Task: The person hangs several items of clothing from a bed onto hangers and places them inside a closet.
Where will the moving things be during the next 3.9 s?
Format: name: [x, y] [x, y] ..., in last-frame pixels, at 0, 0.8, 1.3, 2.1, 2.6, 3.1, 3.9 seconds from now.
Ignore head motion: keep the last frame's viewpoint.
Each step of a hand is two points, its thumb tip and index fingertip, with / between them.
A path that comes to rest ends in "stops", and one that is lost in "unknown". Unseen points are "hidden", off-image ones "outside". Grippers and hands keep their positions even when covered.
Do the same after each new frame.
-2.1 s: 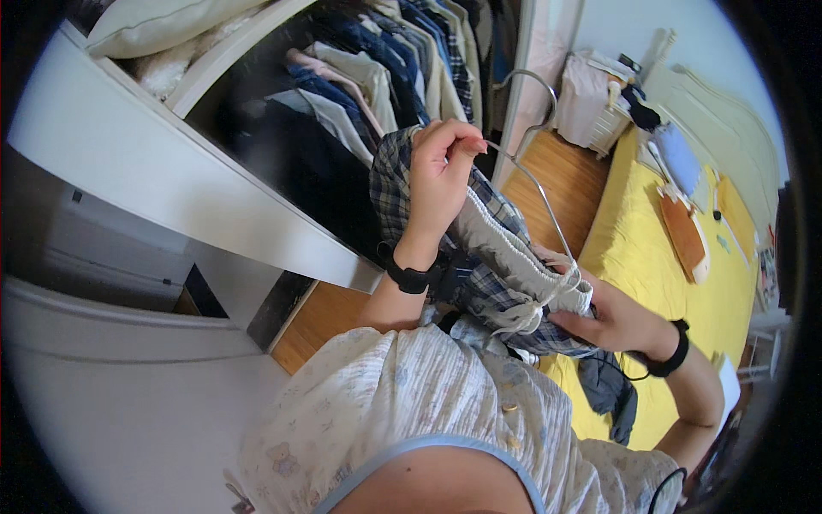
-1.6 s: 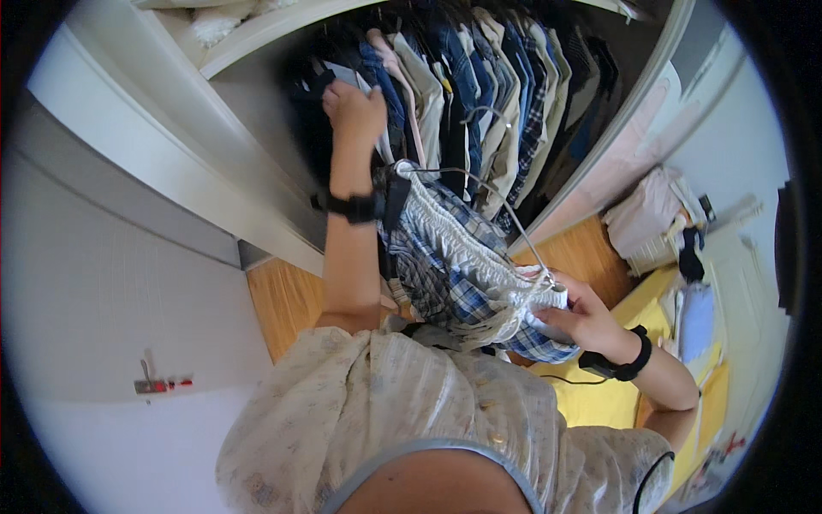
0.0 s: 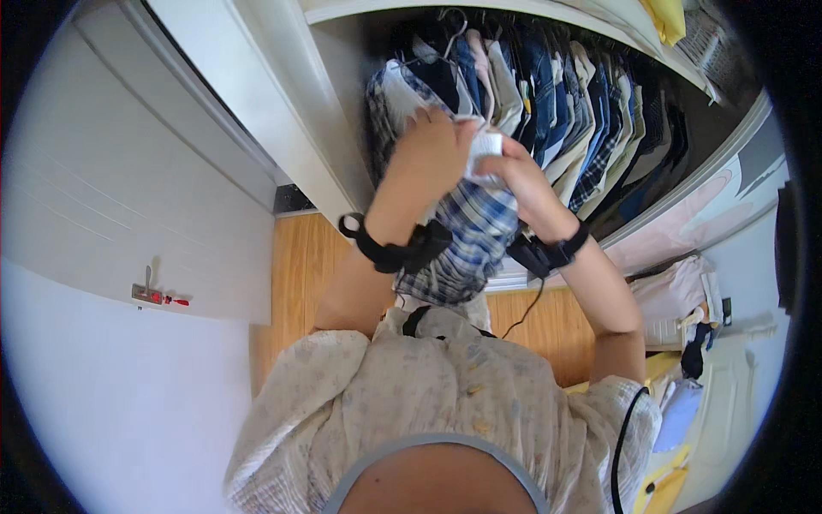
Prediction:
blue plaid shorts: [450, 193] [394, 109] [404, 121] [420, 199] [420, 199] hidden hidden
metal wire hanger: [443, 62] [401, 49] [409, 52] hidden hidden hidden hidden
left hand: [465, 121]/[435, 118] [432, 113]/[414, 99] [434, 170]/[398, 167] [455, 317]/[451, 313] [351, 472]/[350, 469] outside unknown
right hand: [481, 168]/[463, 130] [418, 88]/[411, 66] [416, 91]/[412, 70] [459, 422]/[479, 408] outside outside unknown

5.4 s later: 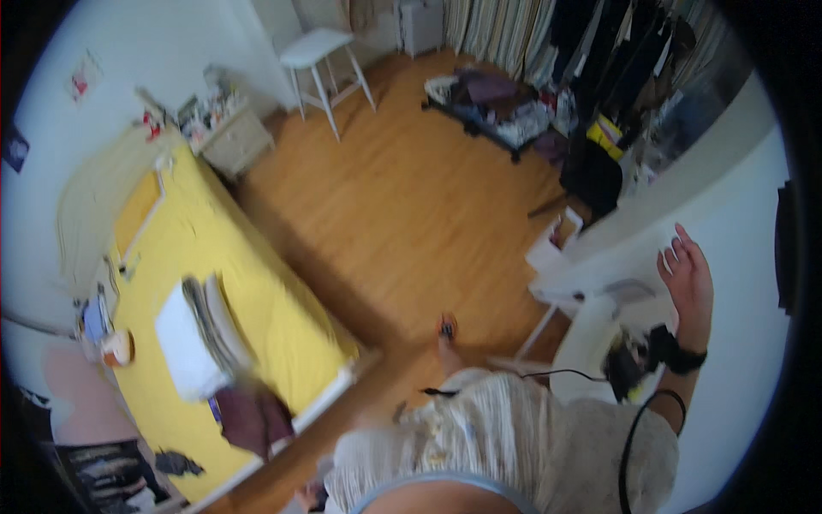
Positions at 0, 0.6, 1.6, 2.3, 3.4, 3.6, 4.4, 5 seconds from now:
metal wire hanger: hidden hidden hidden hidden [520, 192] [512, 305] hidden hidden
left hand: [299, 461]/[304, 456] [234, 122]/[241, 119] outside outside [530, 144]/[528, 145] [519, 231]/[519, 236] unknown
right hand: [689, 239]/[679, 225] [631, 31]/[627, 28] [658, 66]/[659, 70] [589, 38]/[590, 44] [527, 121]/[533, 164] [525, 284]/[514, 305] unknown

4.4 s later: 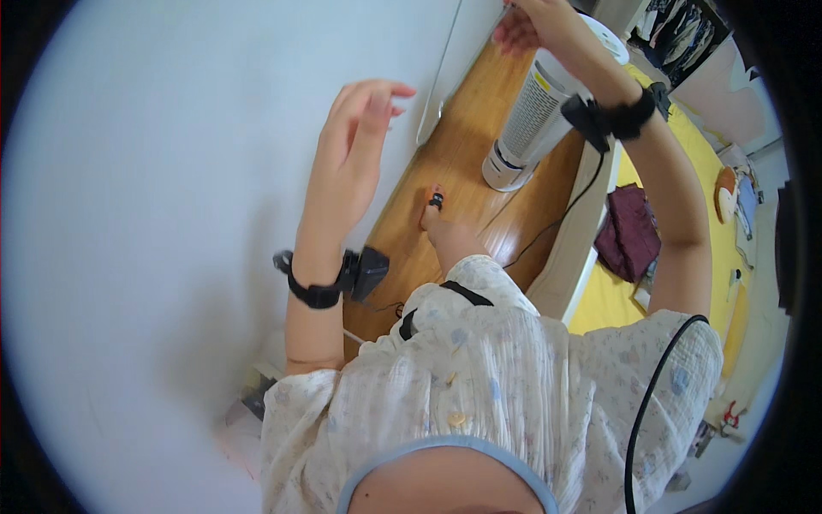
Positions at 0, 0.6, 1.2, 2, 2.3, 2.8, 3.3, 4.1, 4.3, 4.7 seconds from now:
dark gray shorts: [659, 98] [659, 98] [659, 98] [659, 98] [659, 98] [648, 120] [658, 95] [632, 6] outside outside
metal wire hanger: [469, 32] outside outside [645, 83] [653, 96] [655, 110] [652, 106] [654, 10] outside outside
left hand: [375, 87]/[408, 92] outside outside [638, 45]/[636, 48] [652, 92]/[651, 94] [648, 118]/[654, 125] [650, 92]/[645, 93] [633, 7]/[634, 12] outside outside
right hand: outside/[501, 16] outside outside [661, 88]/[655, 87] [661, 99]/[655, 97] [660, 116]/[653, 110] [652, 94]/[642, 99] [647, 15]/[650, 12] outside outside

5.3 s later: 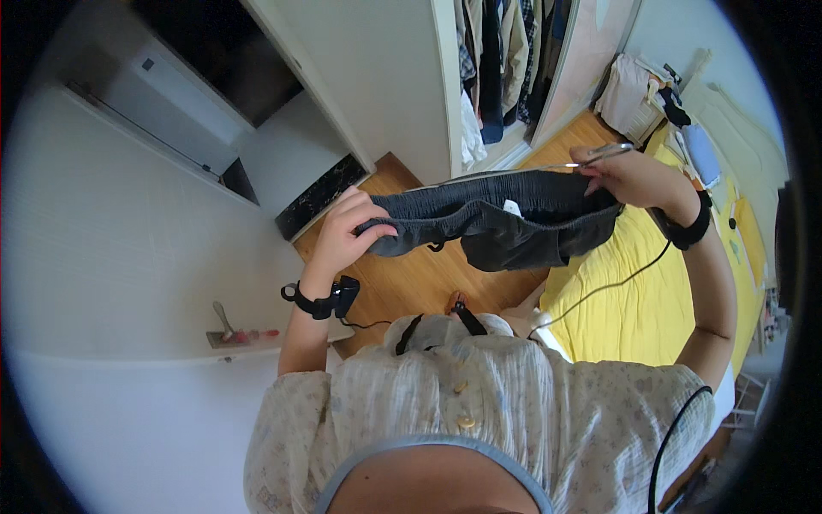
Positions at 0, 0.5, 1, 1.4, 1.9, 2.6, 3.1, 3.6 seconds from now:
dark gray shorts: [495, 221] [548, 173] [585, 153] [609, 152] [543, 168] [510, 203] [508, 220] [502, 179]
metal wire hanger: [546, 167] [581, 137] [634, 119] [641, 123] [553, 88] [468, 133] [451, 161] [474, 75]
left hand: [394, 232]/[383, 220] [464, 149]/[456, 138] [534, 100]/[521, 89] [550, 112]/[567, 104] [480, 133]/[479, 135] [360, 210]/[356, 214] [340, 236]/[336, 236] [364, 146]/[361, 153]
right hand: [600, 178]/[580, 173] [635, 167]/[630, 154] [659, 166]/[661, 156] [660, 144]/[662, 134] [642, 140]/[633, 93] [617, 139]/[607, 126] [626, 150]/[616, 140] [601, 149]/[584, 116]

